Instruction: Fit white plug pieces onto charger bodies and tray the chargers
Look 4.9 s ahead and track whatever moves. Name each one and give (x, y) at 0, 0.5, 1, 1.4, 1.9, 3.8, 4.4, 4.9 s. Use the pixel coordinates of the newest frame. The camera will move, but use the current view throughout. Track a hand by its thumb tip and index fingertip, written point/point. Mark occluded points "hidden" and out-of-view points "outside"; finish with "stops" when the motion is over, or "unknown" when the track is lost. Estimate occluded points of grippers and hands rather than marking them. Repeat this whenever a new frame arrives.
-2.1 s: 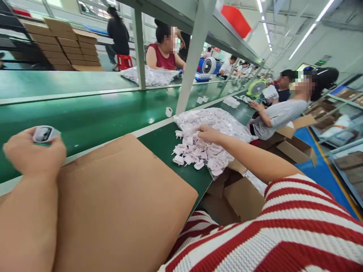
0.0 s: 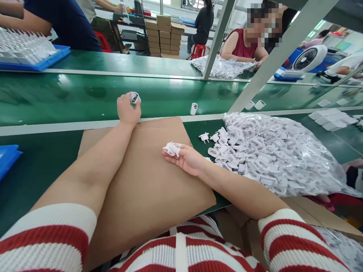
white charger body: (134, 98) (154, 137) (160, 148) (158, 149) (160, 149) (155, 150) (90, 153) (16, 155)
white two-pin plug piece: (171, 149) (177, 147) (169, 151) (152, 149) (153, 148) (155, 152) (75, 153) outside
white two-pin plug piece: (204, 137) (204, 137) (204, 137) (204, 137) (204, 137) (204, 137) (195, 137) (168, 156)
left hand: (139, 102)/(135, 95) (156, 142)/(157, 135) (156, 156)/(157, 150) (156, 158)/(154, 154) stops
right hand: (170, 151)/(168, 145) (177, 147)/(175, 139) (168, 154)/(166, 151) (159, 150)/(152, 149) (163, 149)/(154, 152) (154, 153)/(156, 140) (201, 141)/(196, 139) (167, 153)/(158, 154)

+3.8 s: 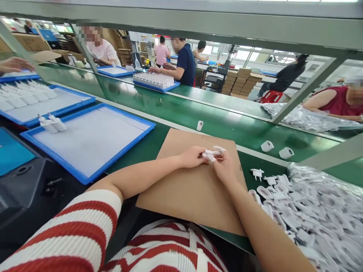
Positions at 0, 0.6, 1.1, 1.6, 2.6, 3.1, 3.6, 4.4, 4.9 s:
white charger body: (205, 156) (169, 136) (144, 123) stops
white charger body: (200, 125) (200, 125) (200, 125) (194, 116) (210, 149) stops
white two-pin plug piece: (210, 155) (168, 133) (140, 118) stops
white two-pin plug piece: (258, 174) (247, 163) (217, 165) (215, 161) (218, 149) (217, 152) (216, 151) (219, 148) (215, 153)
right hand: (210, 155)/(213, 148) (253, 170)/(248, 166) (218, 161)/(210, 159) (213, 160)/(214, 158) (216, 147)/(218, 145) (214, 151)/(217, 148) (219, 151)/(215, 147) (218, 150)/(219, 147) (220, 155)/(214, 155)

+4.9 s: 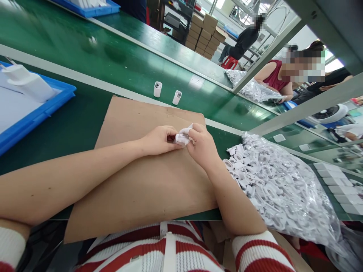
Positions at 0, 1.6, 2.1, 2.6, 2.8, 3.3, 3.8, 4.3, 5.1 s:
white charger body: (179, 139) outside (26, 86) stops
white charger body: (177, 97) (177, 97) (177, 97) (170, 104) (167, 107) (179, 139) (184, 147) (180, 147) (180, 149)
white charger body: (158, 89) (158, 89) (158, 89) (163, 95) (165, 96) (173, 123) stops
white two-pin plug piece: (183, 137) outside (0, 68) stops
white two-pin plug piece: hidden (221, 167) (193, 177) (195, 159) (203, 153) (207, 159) (201, 152) (185, 145) (185, 149)
left hand: (185, 147)/(181, 145) outside (138, 78)/(107, 55) unknown
right hand: (190, 139)/(183, 140) (224, 163)/(218, 162) (186, 181)/(191, 175) (193, 161)/(193, 152) (202, 156)/(201, 147) (204, 157)/(203, 148) (202, 154)/(197, 149) (193, 149)/(185, 146) (187, 148)/(183, 136)

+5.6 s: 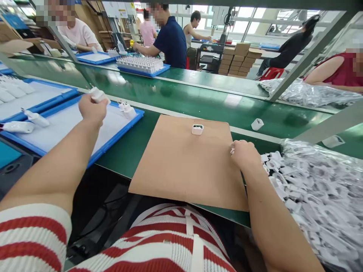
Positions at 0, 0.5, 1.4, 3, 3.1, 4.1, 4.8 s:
white charger body: (197, 130) (197, 130) (205, 139) (203, 139) (201, 138) (117, 105) (117, 105)
white charger body: (258, 124) (258, 124) (258, 124) (258, 124) (258, 124) (258, 124) (223, 130)
white two-pin plug piece: (233, 150) (215, 145) (218, 141) (204, 135) (203, 134) (114, 101) (114, 101)
right hand: (237, 152)/(231, 148) (213, 148)/(213, 142) (220, 144)/(215, 140) (213, 142)/(206, 134) (210, 141)/(210, 127) (225, 150)/(216, 146) (202, 152)/(204, 145)

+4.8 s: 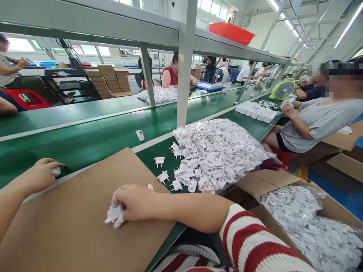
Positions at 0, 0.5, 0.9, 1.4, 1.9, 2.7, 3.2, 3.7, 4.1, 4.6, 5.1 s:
white charger body: (85, 197) (95, 208) (114, 206) (118, 205) (119, 206) hidden hidden hidden hidden hidden hidden
white charger body: (140, 135) (140, 135) (140, 135) (140, 135) (140, 135) (140, 135) (140, 135) (118, 159) (102, 176) (135, 194) (134, 196)
white two-pin plug piece: (113, 215) (127, 186) (126, 192) (124, 198) (126, 199) hidden hidden hidden hidden hidden hidden
white two-pin plug piece: hidden (155, 200) (155, 200) (155, 200) (155, 200) (158, 198) (125, 217) (125, 214) (130, 183) (119, 198) (122, 201)
right hand: (119, 220)/(116, 210) (119, 193)/(127, 179) (116, 198)/(118, 184) (118, 205)/(116, 199) (125, 199)/(116, 204) (161, 200)/(154, 200) (128, 218)/(125, 223) (117, 218)/(114, 218) (123, 189)/(128, 181) (117, 198)/(117, 192) (126, 200)/(118, 202)

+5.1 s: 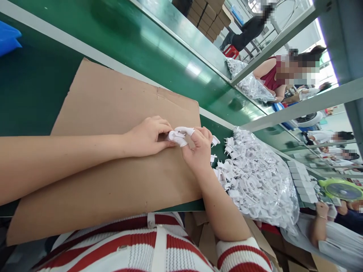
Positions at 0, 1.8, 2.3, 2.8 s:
left hand: (177, 143)/(175, 141) outside unknown
right hand: (182, 139)/(177, 135) (164, 150)/(166, 134) (164, 150)/(165, 135) (163, 147)/(164, 135)

